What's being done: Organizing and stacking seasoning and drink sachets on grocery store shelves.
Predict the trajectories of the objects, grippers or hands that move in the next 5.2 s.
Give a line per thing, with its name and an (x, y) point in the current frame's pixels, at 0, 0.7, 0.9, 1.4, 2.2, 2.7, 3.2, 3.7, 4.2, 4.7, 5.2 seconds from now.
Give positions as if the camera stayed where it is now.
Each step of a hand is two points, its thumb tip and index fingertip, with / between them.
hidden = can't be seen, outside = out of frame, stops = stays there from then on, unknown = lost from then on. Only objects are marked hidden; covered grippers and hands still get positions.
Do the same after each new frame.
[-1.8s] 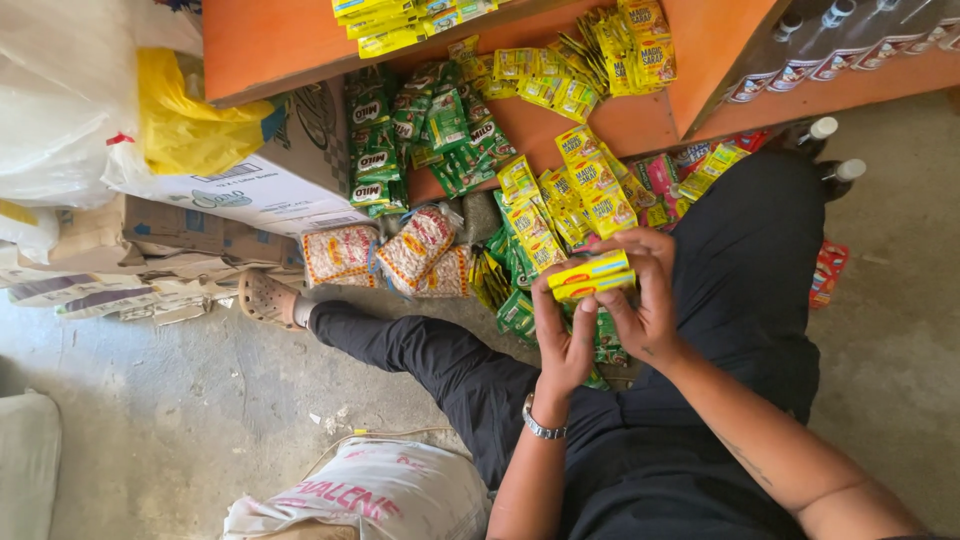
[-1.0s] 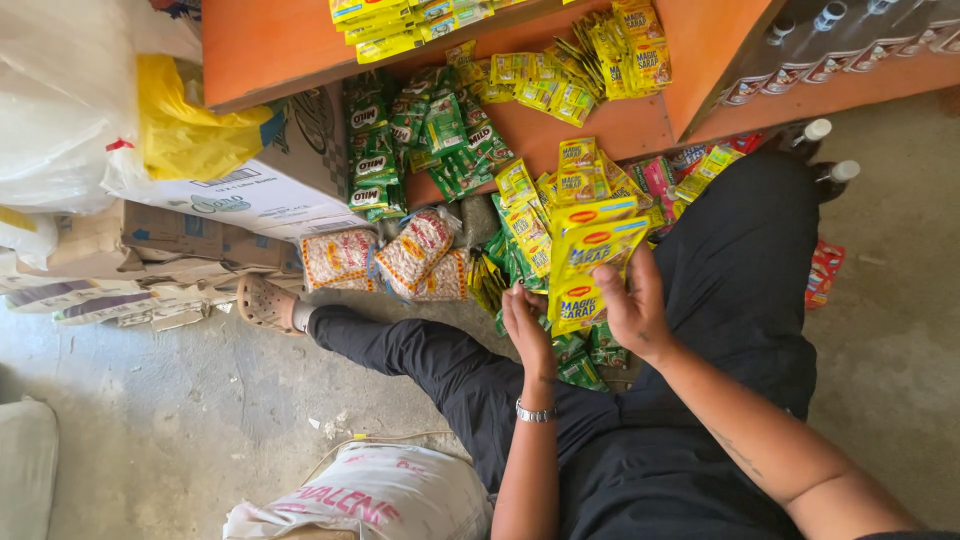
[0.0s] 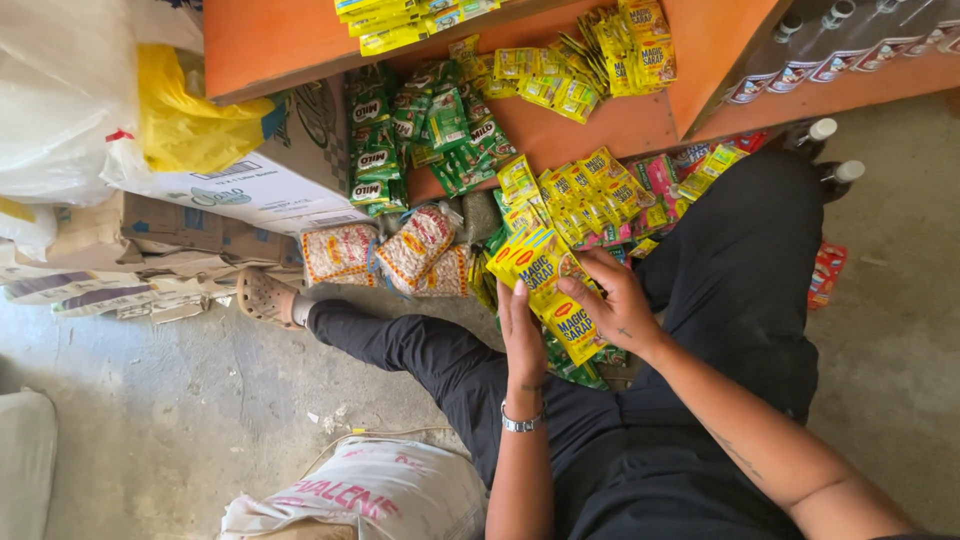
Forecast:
bundle of yellow Magic Sarap sachets: (549, 288) (553, 280) (556, 278) (558, 278) (586, 257) (572, 293) (567, 304) (560, 295) (560, 284) (565, 304) (572, 321)
left hand: (516, 285)/(515, 254) (551, 294)/(527, 266) (565, 296)/(517, 270) (561, 294)/(529, 269) (523, 287)/(552, 293) (497, 279)/(530, 256) (494, 284)/(528, 259) (536, 292)/(527, 268) (576, 302)/(520, 282) (516, 319)/(499, 283) (509, 315)/(499, 292)
right hand: (561, 283)/(558, 259) (565, 294)/(561, 254) (571, 294)/(567, 256) (568, 293)/(583, 245) (611, 253)/(604, 220) (602, 272)/(588, 258) (577, 286)/(568, 261) (566, 290)/(570, 261) (581, 305)/(573, 258) (573, 357)/(586, 254) (597, 360)/(591, 280)

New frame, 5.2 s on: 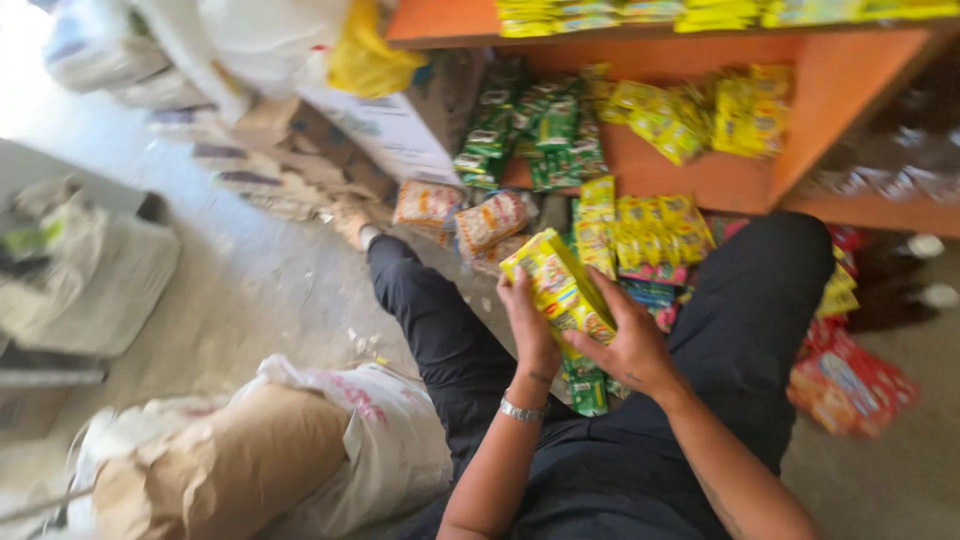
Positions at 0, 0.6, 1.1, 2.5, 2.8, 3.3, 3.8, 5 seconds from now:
bundle of yellow Magic Sarap sachets: (558, 291) (547, 263) (486, 204) outside stops
bundle of yellow Magic Sarap sachets: (660, 229) (660, 229) (660, 229) (660, 229) (660, 229) (598, 213) (618, 183) (603, 188)
left hand: (514, 276)/(517, 260) (542, 251)/(513, 231) (486, 209)/(469, 192) outside (429, 99)/(415, 88) (556, 175)/(560, 182) (576, 136)/(602, 145) (576, 156)/(560, 158)
right hand: (568, 335)/(591, 268) (576, 293)/(600, 244) (534, 255)/(550, 202) (615, 174)/(623, 163) (633, 239)/(660, 202) (589, 199)/(622, 167) (589, 205)/(629, 160) (604, 160)/(606, 144)

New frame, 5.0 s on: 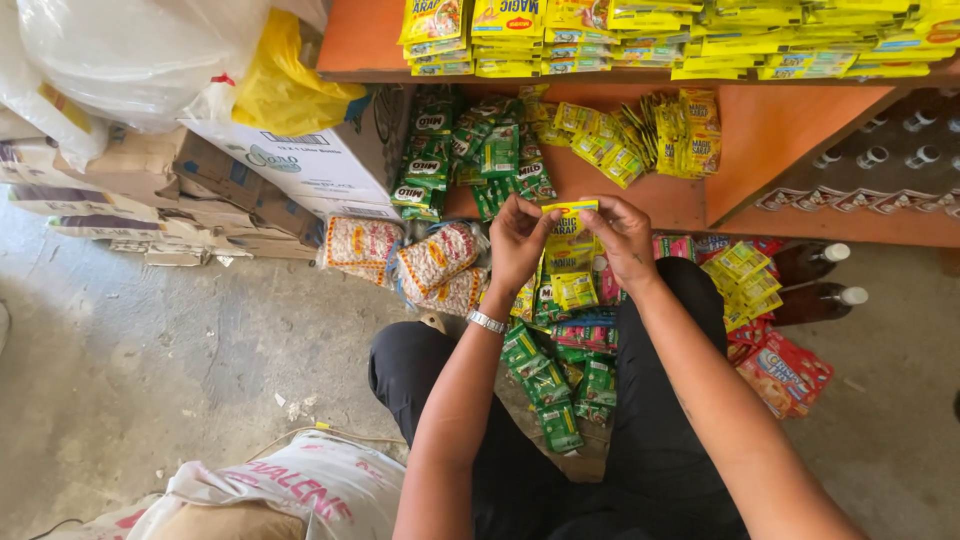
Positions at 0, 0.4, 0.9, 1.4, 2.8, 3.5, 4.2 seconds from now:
bundle of yellow Magic Sarap sachets: (569, 233) (567, 228) (635, 188) (568, 214) (565, 215) (617, 198) (567, 224)
left hand: (557, 212)/(540, 213) (545, 201)/(545, 200) (559, 221)/(574, 265) (512, 198)/(555, 193) (560, 212)/(554, 207) (541, 231)/(551, 244) (517, 195)/(546, 183)
right hand: (586, 215)/(585, 198) (569, 231)/(564, 217) (642, 182)/(637, 168) (592, 206)/(583, 194) (571, 227)/(567, 204) (632, 192)/(640, 171) (590, 205)/(578, 204)

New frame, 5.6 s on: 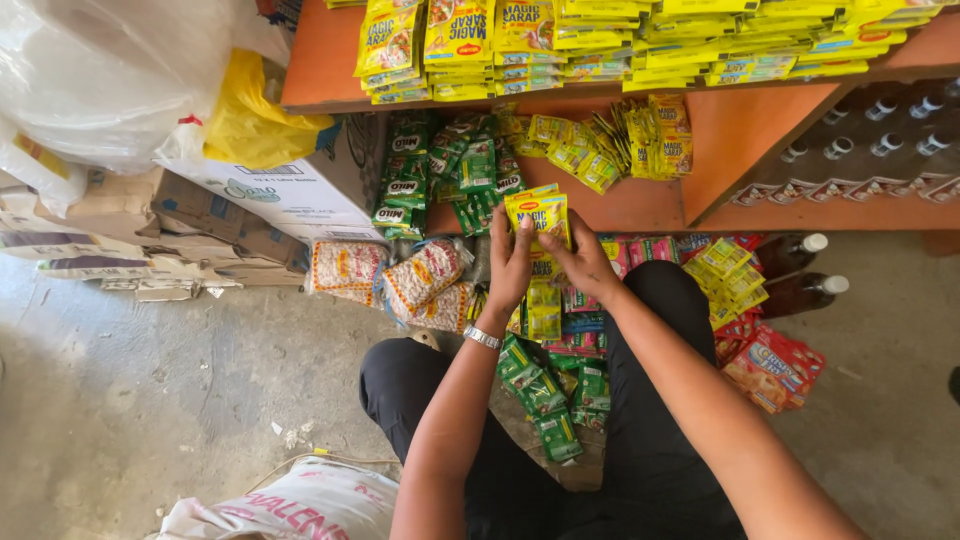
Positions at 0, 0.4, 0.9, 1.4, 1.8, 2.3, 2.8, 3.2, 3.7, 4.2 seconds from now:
bundle of yellow Magic Sarap sachets: (537, 220) (568, 216) (600, 201) (543, 233) (539, 235) (540, 232) (539, 241) (532, 237) (534, 245) (542, 232)
left hand: (529, 219)/(521, 197) (528, 219)/(527, 204) (528, 236)/(554, 276) (502, 228)/(522, 217) (531, 224)/(532, 210) (546, 240)/(536, 218) (550, 259)/(526, 228) (537, 234)/(497, 216) (533, 239)/(506, 230) (543, 249)/(507, 207)
right hand: (543, 235)/(541, 210) (583, 202)/(571, 199) (634, 185)/(605, 180) (582, 203)/(558, 203) (556, 221)/(549, 213) (570, 213)/(564, 199) (589, 208)/(544, 207) (548, 233)/(533, 215) (548, 240)/(543, 224) (559, 252)/(562, 202)

